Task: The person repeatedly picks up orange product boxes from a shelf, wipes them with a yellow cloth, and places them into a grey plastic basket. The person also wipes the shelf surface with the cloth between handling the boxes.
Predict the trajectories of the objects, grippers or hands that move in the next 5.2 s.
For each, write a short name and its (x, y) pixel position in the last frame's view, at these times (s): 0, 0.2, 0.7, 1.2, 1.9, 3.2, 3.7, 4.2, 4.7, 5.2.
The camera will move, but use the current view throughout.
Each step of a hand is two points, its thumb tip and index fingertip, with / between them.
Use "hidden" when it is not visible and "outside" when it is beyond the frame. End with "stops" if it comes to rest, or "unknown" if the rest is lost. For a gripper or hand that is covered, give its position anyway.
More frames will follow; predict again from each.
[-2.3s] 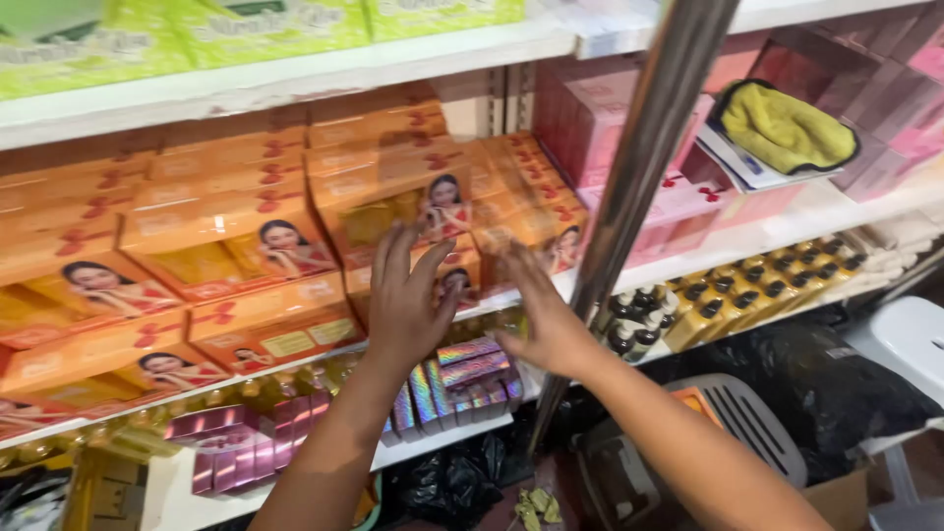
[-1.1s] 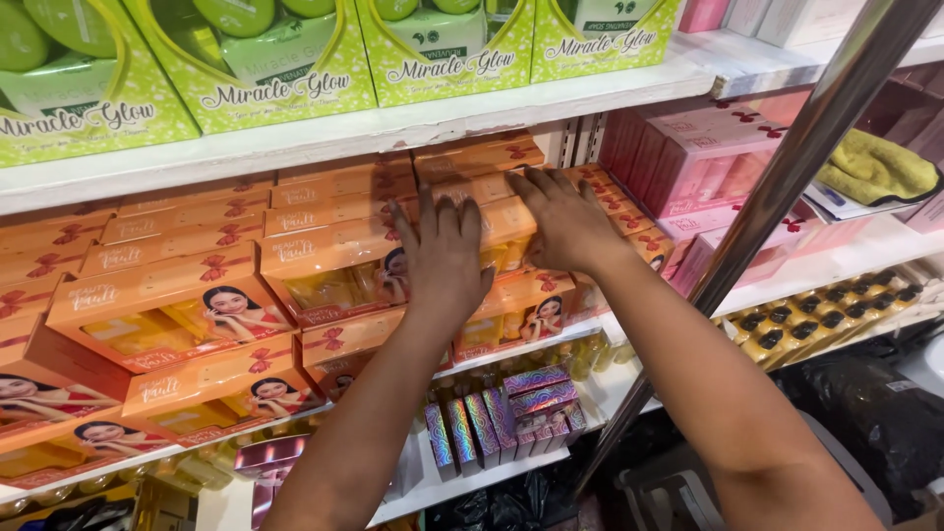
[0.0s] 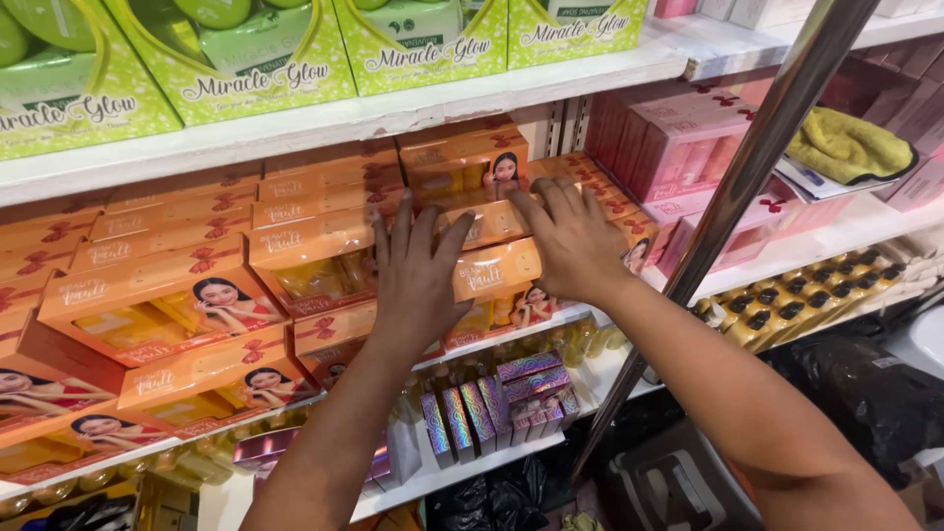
pair of orange product boxes: (496, 248) (506, 246) (536, 216) (527, 224) (548, 244) (848, 404) (844, 427) (839, 433) (821, 440) (825, 438)
orange product box: (787, 456) (787, 456) (787, 456) (787, 456) (787, 456) (787, 456) (787, 456) (760, 460) stops
left hand: (471, 300)/(466, 215) (478, 297)/(473, 218) (505, 276)/(466, 196) (507, 286)/(430, 216) (512, 317)/(433, 229) (826, 412)/(782, 363) (787, 426)/(762, 405) (778, 513)/(749, 480) (767, 509)/(751, 468) (761, 510)/(752, 469)
right hand: (543, 258)/(517, 188) (539, 258)/(520, 186) (565, 248)/(595, 147) (575, 245)/(568, 226) (602, 274)/(608, 224) (908, 411)/(874, 393) (894, 439)/(877, 431) (877, 447)/(859, 445) (857, 458)/(838, 460) (857, 456)/(890, 454)

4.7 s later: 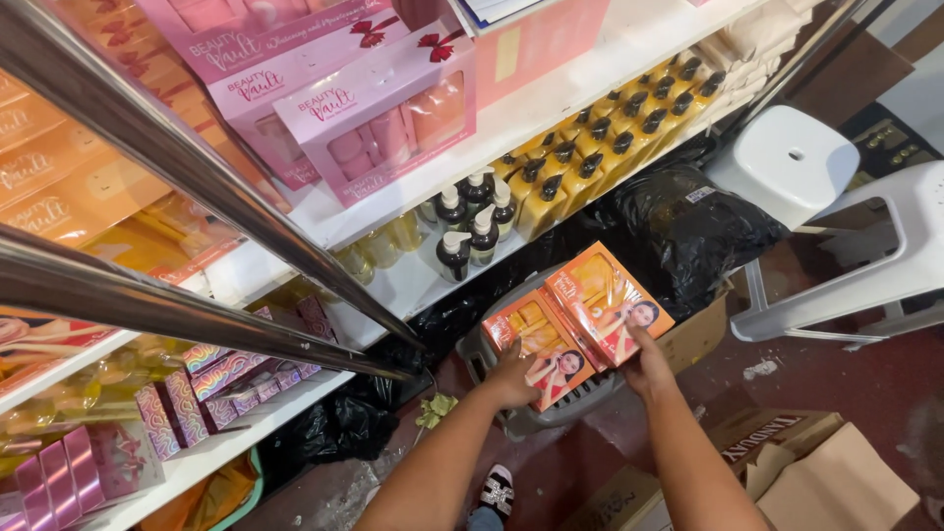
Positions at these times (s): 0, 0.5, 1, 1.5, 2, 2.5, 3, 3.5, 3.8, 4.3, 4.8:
left hand: (540, 398)/(535, 353) (536, 399)/(534, 355) (512, 409)/(523, 355) (154, 443)/(141, 378) outside outside outside outside outside outside outside
right hand: (632, 321)/(623, 318) (631, 319)/(664, 307) (626, 317)/(675, 294) (245, 414)/(197, 395) (32, 386)/outside outside (9, 350)/outside (16, 356)/outside (13, 377)/outside outside outside

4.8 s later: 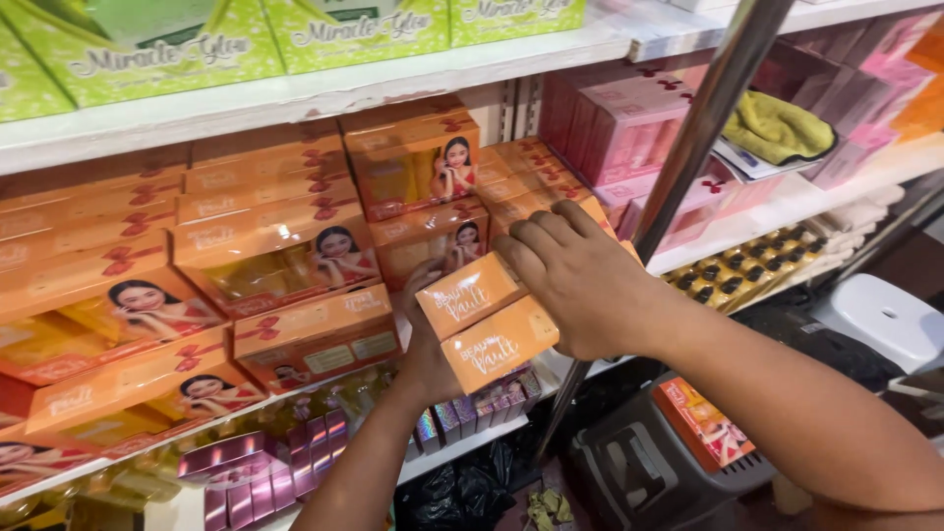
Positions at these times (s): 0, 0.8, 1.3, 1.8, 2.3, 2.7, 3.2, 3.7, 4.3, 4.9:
pair of orange product boxes: (509, 310) (750, 349) (796, 367) (782, 376) (728, 424) (732, 432) (737, 430) (742, 434) (744, 392) (744, 392)
left hand: (516, 358)/(501, 290) (677, 373)/(687, 352) (742, 364)/(717, 357) (751, 354)/(731, 351) (704, 390)/(692, 397) (713, 396)/(697, 394) (713, 398)/(696, 394) (717, 400)/(699, 400) (696, 403)/(677, 384) (637, 353)/(631, 319)
right hand: (562, 318)/(505, 241) (791, 323)/(785, 222) (864, 346)/(836, 314) (833, 370)/(813, 367) (770, 442)/(751, 439) (764, 456)/(748, 457) (827, 458)/(855, 484) (802, 434)/(796, 444) (775, 410)/(794, 392) (656, 350)/(653, 323)

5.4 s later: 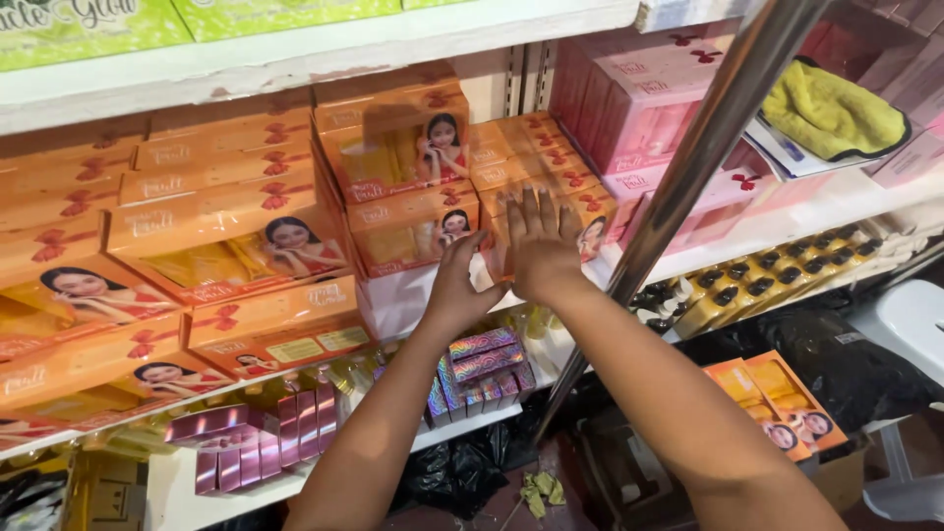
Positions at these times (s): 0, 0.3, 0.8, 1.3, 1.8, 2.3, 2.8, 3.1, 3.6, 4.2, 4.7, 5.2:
pair of orange product boxes: (549, 229) (536, 220) (531, 221) (523, 236) (495, 287) (563, 356) (754, 403) (837, 398) (869, 393) (866, 415) (850, 428) (843, 430)
left hand: (507, 288)/(482, 229) (502, 285)/(469, 222) (509, 288)/(457, 210) (507, 285)/(454, 230) (462, 309)/(425, 272) (481, 380)/(495, 325) (682, 378)/(690, 372) (778, 364)/(776, 367) (838, 348)/(810, 348) (843, 372)/(812, 362) (829, 393)/(789, 364) (816, 389)/(768, 387)
right hand: (513, 281)/(517, 200) (517, 266)/(486, 181) (506, 266)/(483, 187) (509, 288)/(474, 220) (511, 300)/(515, 200) (644, 370)/(662, 260) (866, 393)/(833, 337) outside/(909, 369) outside (931, 451)/(941, 439) (920, 463)/(901, 457) (915, 467)/(905, 462)

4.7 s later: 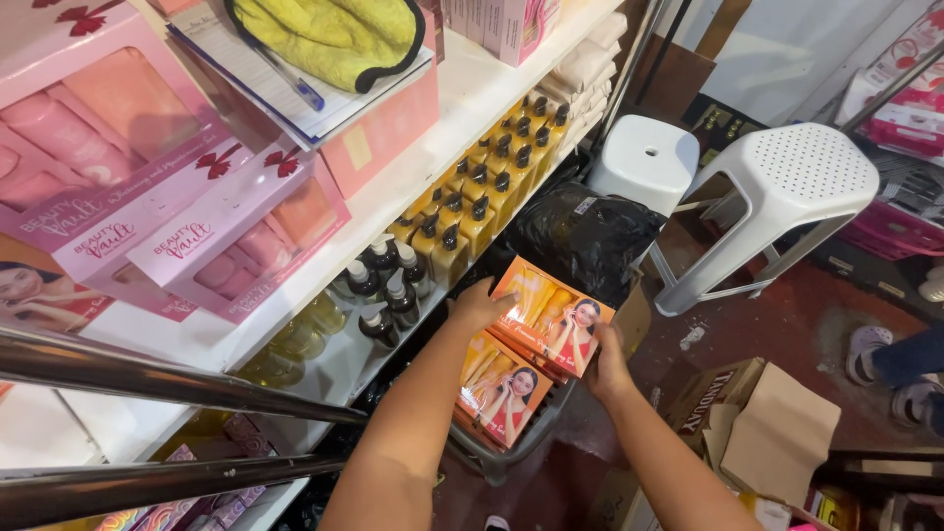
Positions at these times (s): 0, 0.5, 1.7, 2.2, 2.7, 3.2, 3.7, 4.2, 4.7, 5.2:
pair of orange product boxes: (549, 316) (547, 319) (516, 303) stops
pink gift set box: (243, 233) (243, 233) (243, 233) (243, 233) (243, 233) (203, 229) (184, 236) (165, 232) outside outside
left hand: (520, 296)/(493, 278) (509, 299)/(488, 308) (477, 349)/(464, 302) (104, 483)/(41, 504) (90, 293)/(103, 261) (100, 246)/(107, 229) (84, 235)/(125, 222) (130, 216)/(131, 229) outside/(13, 166) outside
right hand: (598, 320)/(594, 315) (601, 322)/(601, 314) (560, 330)/(598, 295) (315, 421)/(266, 366) (203, 296)/(170, 226) (204, 287)/(185, 224) (191, 292)/(188, 243) (226, 267)/(197, 230) (115, 280)/(119, 236) (168, 254)/(160, 227)

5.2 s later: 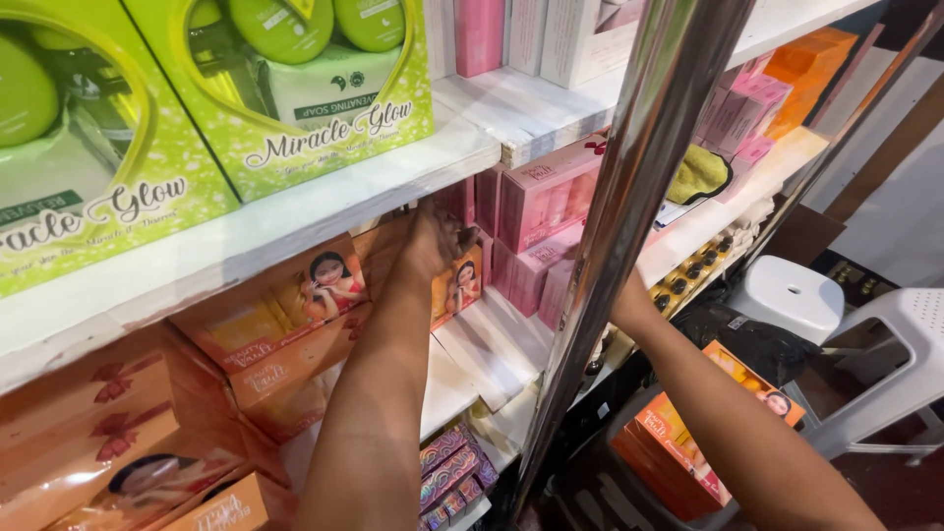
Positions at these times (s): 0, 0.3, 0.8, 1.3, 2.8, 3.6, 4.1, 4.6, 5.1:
orange product box: (454, 285) (454, 285) (454, 285) (435, 264) (451, 269) (455, 285) (466, 298) (423, 314) (419, 375)
orange product box: (413, 246) (413, 246) (413, 246) (413, 246) (424, 259) (416, 266) (430, 263) (415, 269) (415, 269)
left hand: (427, 191)/(450, 208) (437, 204)/(449, 204) (432, 304)/(414, 255) (430, 295)/(414, 252) (438, 297)/(424, 234) (439, 310)/(426, 255) (415, 285)/(442, 269) (390, 289)/(400, 282) (391, 432)/(370, 337)
right hand: (577, 274)/(575, 257) (629, 358)/(623, 344) (451, 296)/(448, 253) (436, 291)/(420, 241) (445, 294)/(444, 259) (456, 299)/(445, 249) (475, 293)/(468, 261) (430, 304)/(416, 286) (465, 396)/(432, 308)

